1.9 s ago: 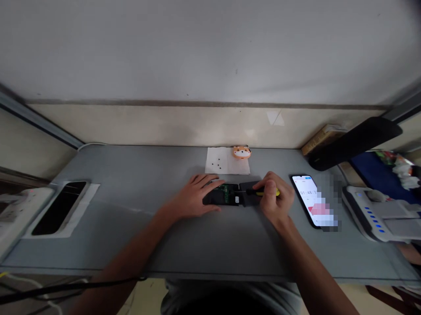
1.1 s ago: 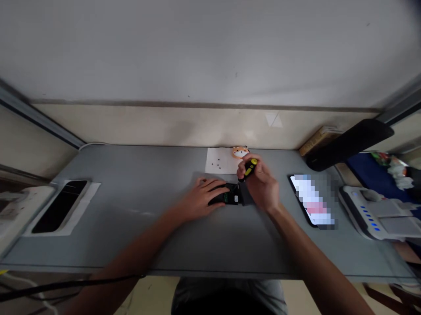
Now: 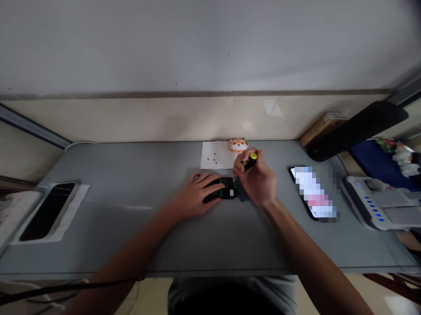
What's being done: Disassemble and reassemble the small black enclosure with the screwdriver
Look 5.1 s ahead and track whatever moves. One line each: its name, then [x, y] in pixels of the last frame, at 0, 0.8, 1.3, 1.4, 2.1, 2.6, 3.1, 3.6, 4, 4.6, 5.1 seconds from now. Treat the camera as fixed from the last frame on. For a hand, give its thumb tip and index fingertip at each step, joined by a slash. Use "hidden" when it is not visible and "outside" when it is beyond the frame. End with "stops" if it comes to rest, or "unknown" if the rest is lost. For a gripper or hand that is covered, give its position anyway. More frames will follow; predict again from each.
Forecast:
black and yellow screwdriver: [248, 164] [248, 171] [246, 172] [247, 173] [247, 172] [243, 174] [244, 174] stops
left hand: [220, 198]/[224, 188] [220, 197]/[225, 188] [220, 198]/[226, 188] [219, 197]/[225, 188] [219, 197]/[224, 188] [219, 197]/[225, 188] [220, 198]/[225, 187] [225, 195]/[228, 181] stops
right hand: [263, 144]/[246, 162] [258, 152]/[244, 174] [257, 154]/[242, 177] [258, 154]/[242, 177] [257, 155]/[242, 178] [254, 158]/[239, 180] [255, 158]/[240, 180] [255, 157]/[240, 179] [256, 157]/[241, 179] [252, 154]/[239, 177] [255, 153]/[240, 177]

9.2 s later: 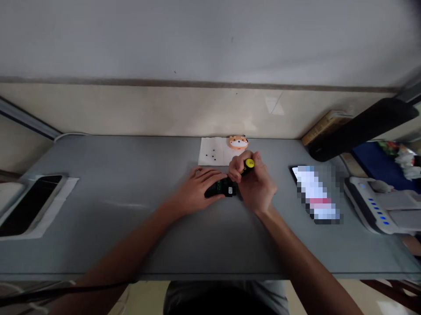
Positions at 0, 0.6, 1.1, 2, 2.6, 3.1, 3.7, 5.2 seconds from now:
black and yellow screwdriver: [247, 166] [249, 167] [248, 167] [249, 167] [240, 172] [267, 161] [298, 157] [257, 170]
left hand: [224, 193]/[227, 179] [225, 193]/[227, 180] [225, 194]/[229, 180] [223, 193]/[228, 178] [201, 177]/[207, 175] [212, 179]/[212, 181] [232, 159]/[231, 157] [214, 177]/[215, 180]
right hand: [260, 145]/[243, 172] [259, 146]/[243, 173] [259, 147]/[243, 172] [261, 146]/[244, 174] [244, 156]/[240, 179] [279, 141]/[274, 166] [323, 135]/[303, 157] [248, 173]/[246, 168]

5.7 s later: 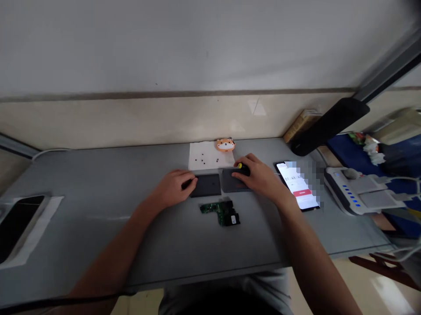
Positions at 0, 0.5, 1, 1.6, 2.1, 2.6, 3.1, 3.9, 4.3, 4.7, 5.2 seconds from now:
black and yellow screwdriver: [243, 169] [240, 171] [247, 163] [275, 161] [272, 157] [267, 165] [258, 166] [253, 171] [265, 160] [265, 161] [239, 219]
left hand: [195, 179]/[193, 187] [192, 176]/[195, 178] [182, 172]/[189, 172] [181, 182]/[174, 191] [200, 196]/[200, 207] [187, 172]/[194, 167] [185, 171]/[193, 166] [187, 173]/[194, 168] [190, 175]/[195, 175] [192, 176]/[195, 178] [186, 179]/[185, 183]
right hand: [234, 174]/[234, 169] [232, 174]/[231, 171] [240, 162]/[237, 164] [258, 150]/[273, 160] [271, 135]/[277, 150] [258, 141]/[263, 154] [252, 144]/[249, 154] [241, 156]/[239, 162] [252, 144]/[257, 152] [249, 154]/[250, 156] [226, 229]/[225, 207]

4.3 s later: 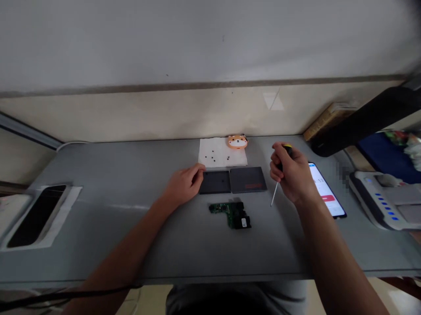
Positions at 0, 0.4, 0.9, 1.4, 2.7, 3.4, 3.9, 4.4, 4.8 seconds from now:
black and yellow screwdriver: [283, 161] [284, 162] [249, 222] [236, 181] [298, 171] [259, 159] [260, 157] [289, 154] [292, 155]
green circuit board: [234, 214] [234, 214] [234, 215] [223, 179] [220, 186] stops
tiny black screw: hidden hidden hidden hidden hidden [228, 157] [228, 155] [235, 155] [238, 162]
left hand: [199, 173]/[204, 173] [201, 173]/[205, 175] [195, 176]/[194, 180] [196, 183]/[198, 179] [217, 195]/[224, 174] [222, 195]/[227, 177] stops
right hand: [270, 142]/[274, 151] [266, 154]/[266, 156] [236, 232]/[234, 208] [227, 191]/[224, 178] [294, 154]/[274, 159] [256, 153]/[252, 156] [258, 151]/[255, 155] [305, 140]/[281, 152] [308, 138]/[287, 153]

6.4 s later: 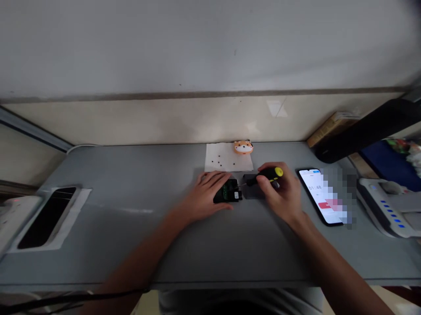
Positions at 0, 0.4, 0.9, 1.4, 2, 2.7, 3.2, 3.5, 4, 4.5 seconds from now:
black and yellow screwdriver: [266, 176] [261, 175] [257, 168] [251, 166] [256, 170] [261, 165] [256, 162] [265, 165] [262, 167] [256, 166]
left hand: [235, 208]/[233, 175] [230, 199]/[233, 180] [230, 198]/[232, 183] [229, 199]/[227, 192] [231, 198]/[232, 191] stops
right hand: [254, 174]/[259, 172] [251, 174]/[255, 173] [239, 164]/[252, 168] [235, 165]/[247, 166] [241, 167]/[249, 168] [245, 158]/[253, 162] [271, 145]/[245, 156] [262, 151]/[259, 163] [261, 154]/[263, 164] [265, 151]/[256, 160]

